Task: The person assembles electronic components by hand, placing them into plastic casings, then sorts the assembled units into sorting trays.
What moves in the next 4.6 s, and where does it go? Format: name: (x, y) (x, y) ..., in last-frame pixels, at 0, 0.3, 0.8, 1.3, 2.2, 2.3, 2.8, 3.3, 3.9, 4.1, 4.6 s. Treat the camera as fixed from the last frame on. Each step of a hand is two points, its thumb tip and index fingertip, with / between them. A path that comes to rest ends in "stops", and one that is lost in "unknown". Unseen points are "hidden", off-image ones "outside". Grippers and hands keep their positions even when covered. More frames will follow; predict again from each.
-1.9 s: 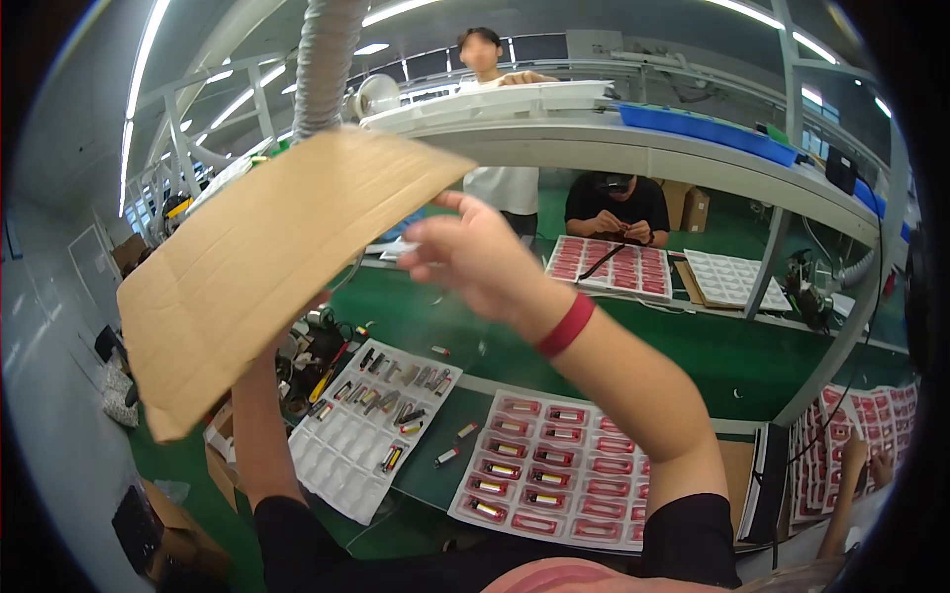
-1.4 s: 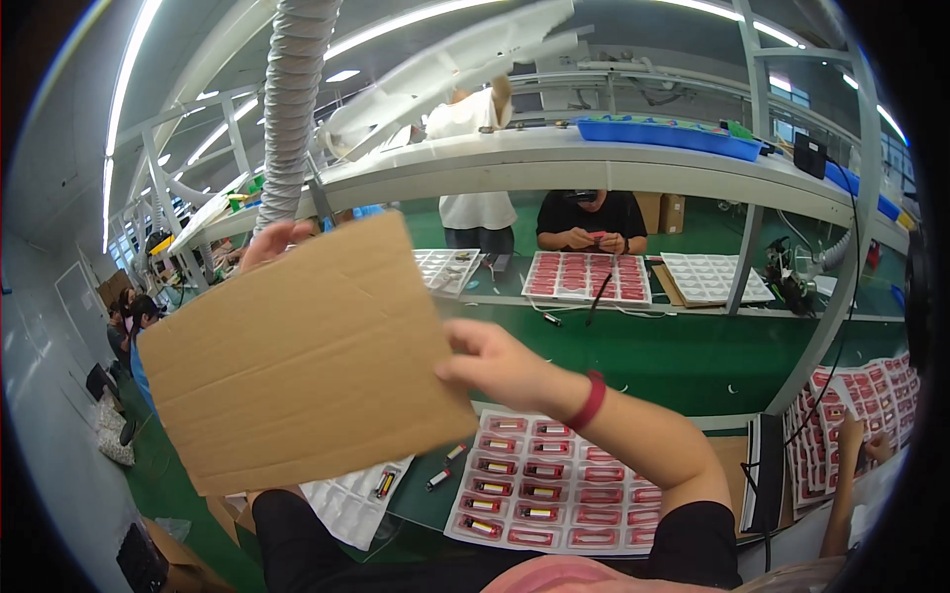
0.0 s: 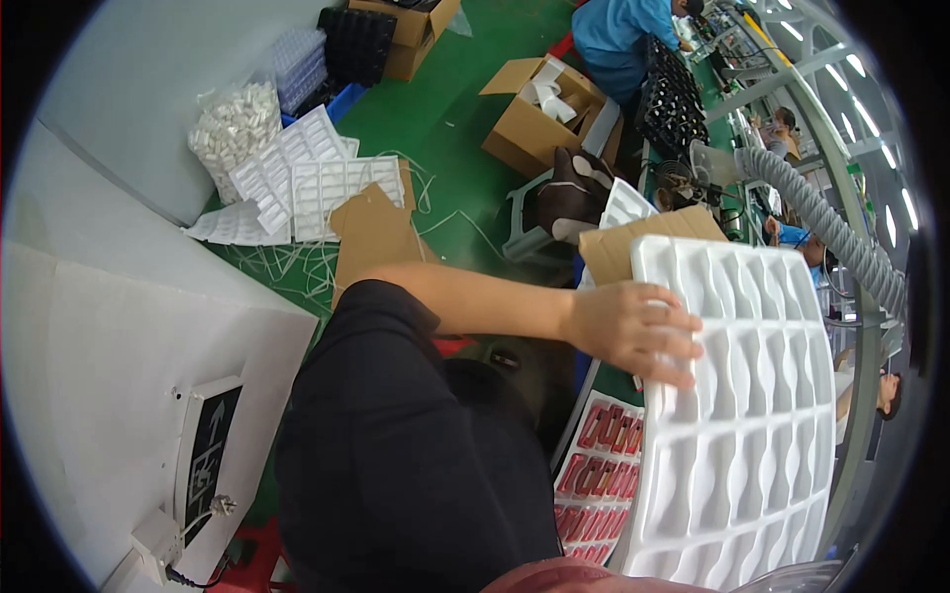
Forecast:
white plastic tray with cardboard backing sheet: (727, 400) (638, 214) (275, 186) (453, 223) hidden hidden hidden hidden hidden hidden hidden
red plastic casing: (568, 473) (568, 473) (568, 473) (568, 473) (568, 473) (568, 473) (565, 478) (675, 497) (628, 521) (614, 509) (694, 492)
yellow and silver battery module: hidden hidden hidden (687, 506) (640, 533) (654, 531) (668, 528) (677, 533) (677, 546) (682, 537) (663, 528)
left hand: (654, 369)/(671, 382) (506, 186)/(516, 183) (289, 244)/(275, 212) (558, 191)/(565, 188) (651, 465)/(651, 465) (622, 481)/(621, 480) (566, 466)/(567, 462) (686, 490)/(685, 502) (627, 518)/(631, 521) (610, 503)/(615, 511) (670, 506)/(686, 501)
right hand: (758, 487)/(759, 462) (755, 445)/(747, 415) (731, 416)/(715, 410) (707, 529)/(704, 520) (640, 539)/(642, 534) (654, 541)/(657, 534) (669, 547)/(676, 535) (674, 551)/(681, 545) (672, 557)/(680, 553) (674, 554)/(682, 550) (668, 545)/(671, 542)

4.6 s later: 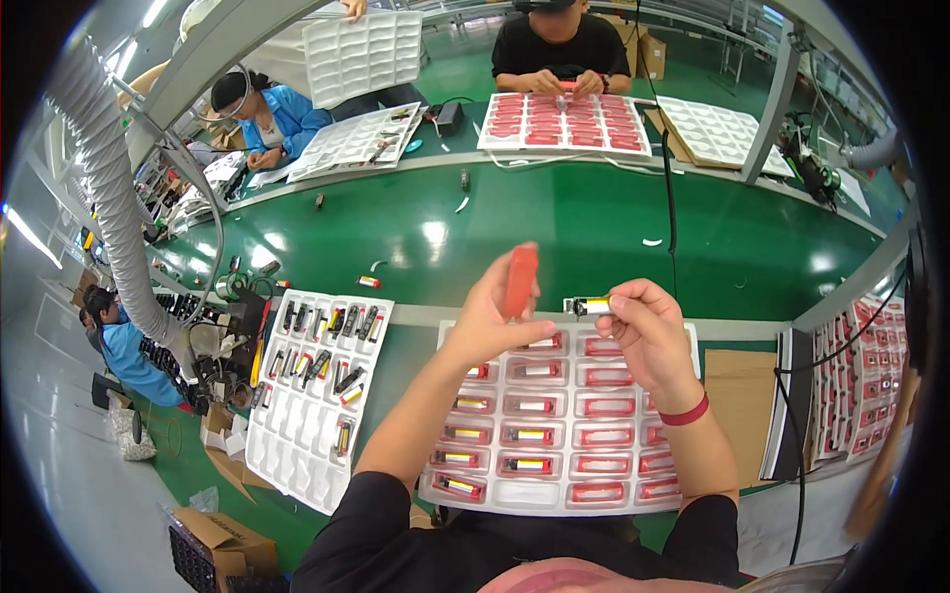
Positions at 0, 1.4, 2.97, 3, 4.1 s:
red plastic casing: (520, 282) (554, 313) (558, 290) (559, 291) (568, 302)
yellow and silver battery module: (592, 305) (618, 292) (576, 303) (576, 302) (569, 304)
left hand: (549, 324)/(538, 283) (547, 335)/(555, 292) (526, 271)/(556, 272) (528, 273)/(557, 273) (530, 273)/(572, 285)
right hand: (619, 297)/(614, 292) (640, 288)/(632, 281) (597, 307)/(600, 289) (597, 307)/(599, 289) (589, 304)/(589, 292)

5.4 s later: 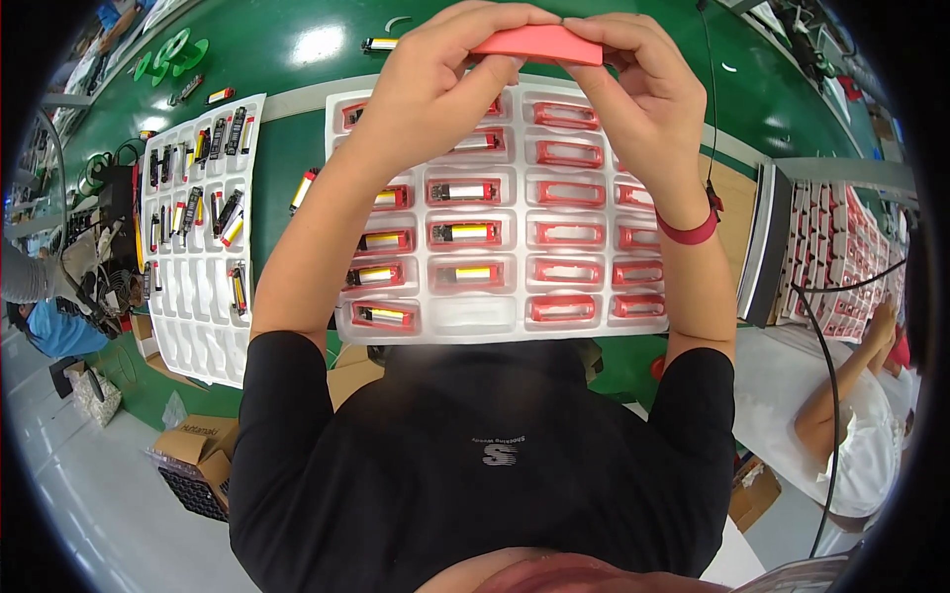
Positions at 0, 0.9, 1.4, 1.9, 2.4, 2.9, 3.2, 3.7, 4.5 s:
red plastic casing: (537, 44) (482, 297) (479, 312) stops
red plastic casing: (564, 116) (564, 116) (564, 116) (571, 107) (540, 35) (541, 35) (547, 40) (569, 44) (562, 31)
yellow and silver battery module: (636, 67) (636, 67) (636, 67) (650, 61) (614, 41) (582, 46) (577, 57) (575, 47) (565, 40)
left hand: (510, 59)/(540, 22) (449, 273)/(485, 242) (481, 101)/(495, 74) (555, 109)/(557, 97) (529, 45)/(539, 1) (546, 70)/(559, 20) (535, 73)/(555, 44) (555, 75)/(576, 25) (556, 58)/(577, 27)
right hand: (577, 58)/(573, 26) (528, 303)/(514, 284) (585, 171)/(577, 155) (650, 70)/(648, 51) (647, 48)/(630, 27) (624, 51)/(609, 41) (614, 59)/(601, 47) (604, 60)/(604, 38) (590, 63)/(594, 35)

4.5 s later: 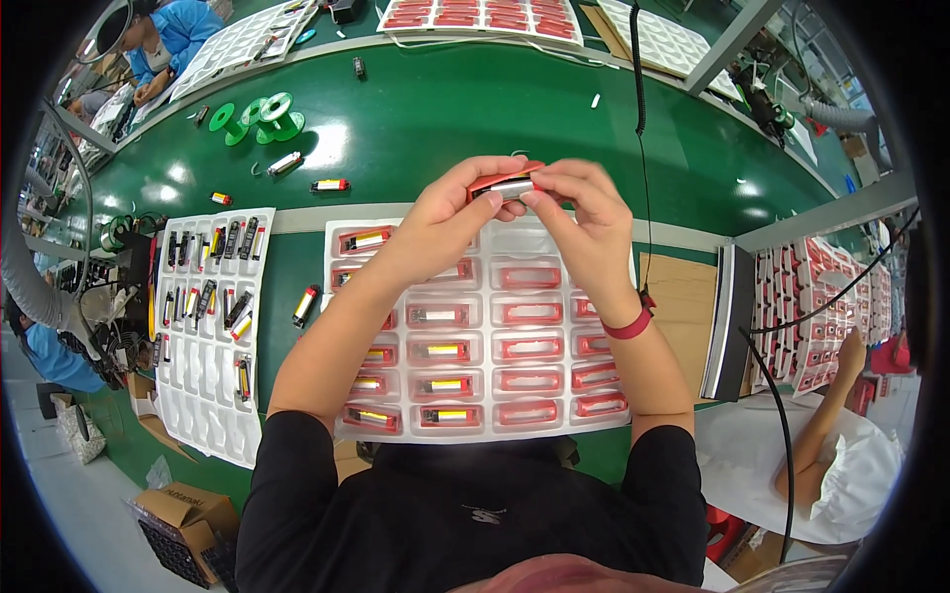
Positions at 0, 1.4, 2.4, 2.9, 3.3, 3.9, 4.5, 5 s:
red plastic casing: (505, 179) (523, 238) stops
red plastic casing: (528, 277) (532, 275) (502, 227) (448, 212) (451, 225) (448, 205) (477, 196) (507, 198)
yellow and silver battery module: (508, 187) (522, 239) stops
yellow and silver battery module: hidden (539, 177) (530, 180) (527, 186) (507, 206) stops
left hand: (504, 201)/(524, 167) (515, 286)/(524, 275) (504, 240)/(489, 199) (476, 230)/(492, 180) (493, 231)/(494, 187) (478, 209)/(486, 177) (455, 181)/(478, 173) (467, 188)/(506, 177)
right hand: (536, 198)/(537, 172) (542, 222)/(540, 212) (575, 179)/(565, 165) (577, 193)/(571, 182) (551, 203)/(548, 199) (550, 199)/(546, 195) (546, 206)/(547, 193) (533, 202)/(530, 186)

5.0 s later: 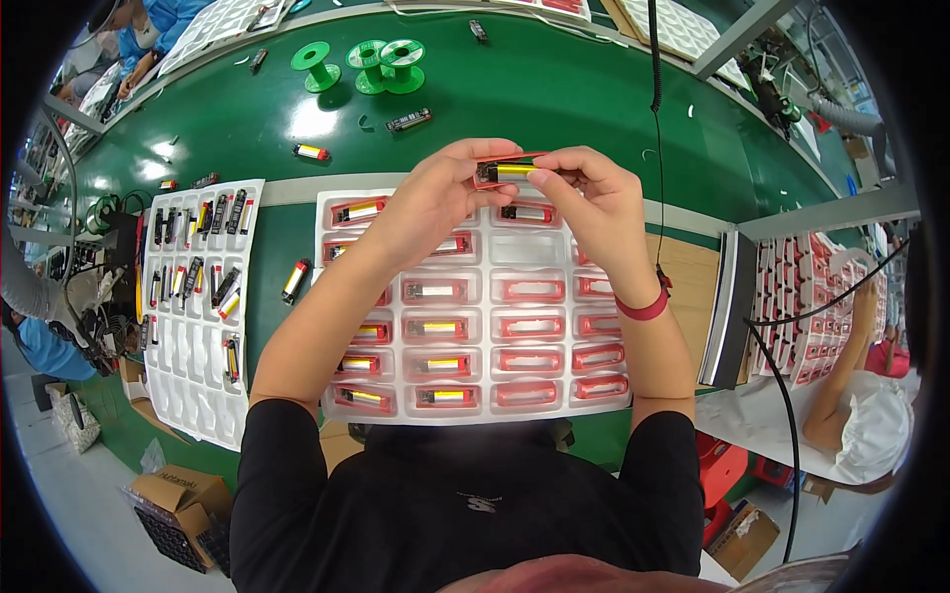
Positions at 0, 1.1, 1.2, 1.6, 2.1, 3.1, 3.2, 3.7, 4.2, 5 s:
red plastic casing: (512, 169) (513, 168) (509, 166) (506, 158) (498, 163) (497, 157) (497, 157) (493, 154) (492, 160) (499, 183)
yellow and silver battery module: (511, 172) (510, 166) (507, 165) (510, 164) (503, 167) (498, 158) (497, 158) (495, 158) (498, 162) (495, 184)
left hand: (470, 156)/(512, 147) (476, 156)/(510, 145) (477, 157)/(508, 145) (491, 174)/(503, 149) (493, 171)/(504, 147) (494, 172)/(497, 144) (494, 169)/(497, 143) (497, 166)/(490, 147) (506, 179)/(503, 151) (468, 148)/(506, 149)
right hand: (540, 174)/(537, 158) (534, 169)/(535, 155) (530, 170)/(533, 154) (532, 169)/(531, 132) (533, 177)/(527, 148) (530, 164)/(532, 151) (527, 166)/(530, 153) (526, 165)/(530, 149) (520, 167)/(528, 146) (521, 175)/(534, 153)

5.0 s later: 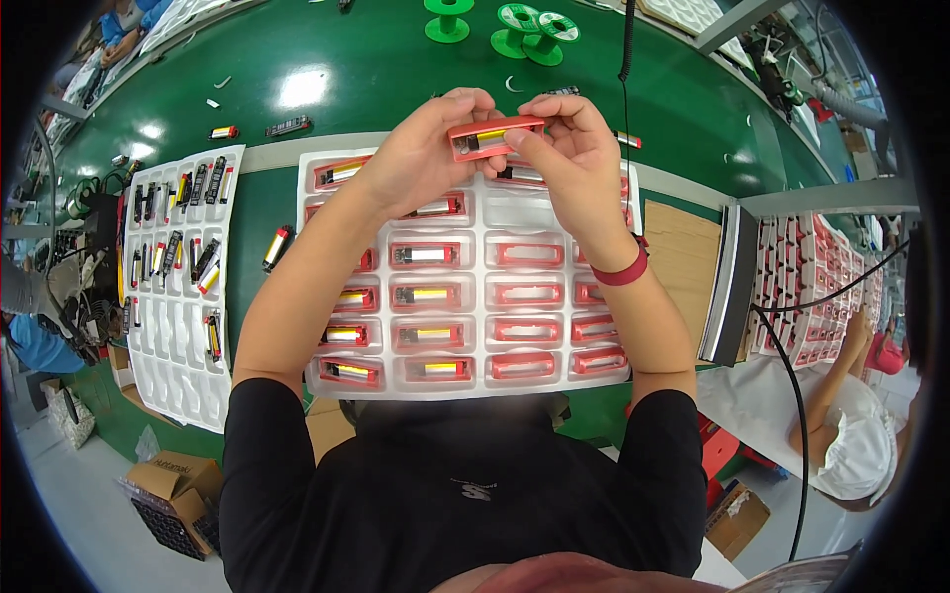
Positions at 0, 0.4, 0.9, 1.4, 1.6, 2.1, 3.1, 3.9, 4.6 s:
red plastic casing: (496, 138) (505, 131) (497, 161) (495, 166) (498, 157) (514, 150) (568, 135) (521, 119) (513, 215)
yellow and silver battery module: (491, 139) (496, 131) (494, 164) (492, 170) (495, 158) (507, 153) hidden hidden (510, 213)
left hand: (462, 100)/(503, 102) (457, 133)/(506, 107) (459, 190)/(505, 144) (455, 193)/(506, 142) (461, 177)/(510, 133) (480, 171)/(521, 128) (532, 155)/(537, 136) (489, 131)/(507, 101) (493, 216)/(510, 198)
right hand: (519, 130)/(534, 108) (529, 126)/(536, 105) (524, 141)/(519, 122) (522, 145)/(515, 128) (529, 139)/(525, 122) (538, 145)/(537, 125) (578, 149)/(568, 129) (551, 133)/(540, 105) (550, 203)/(547, 191)

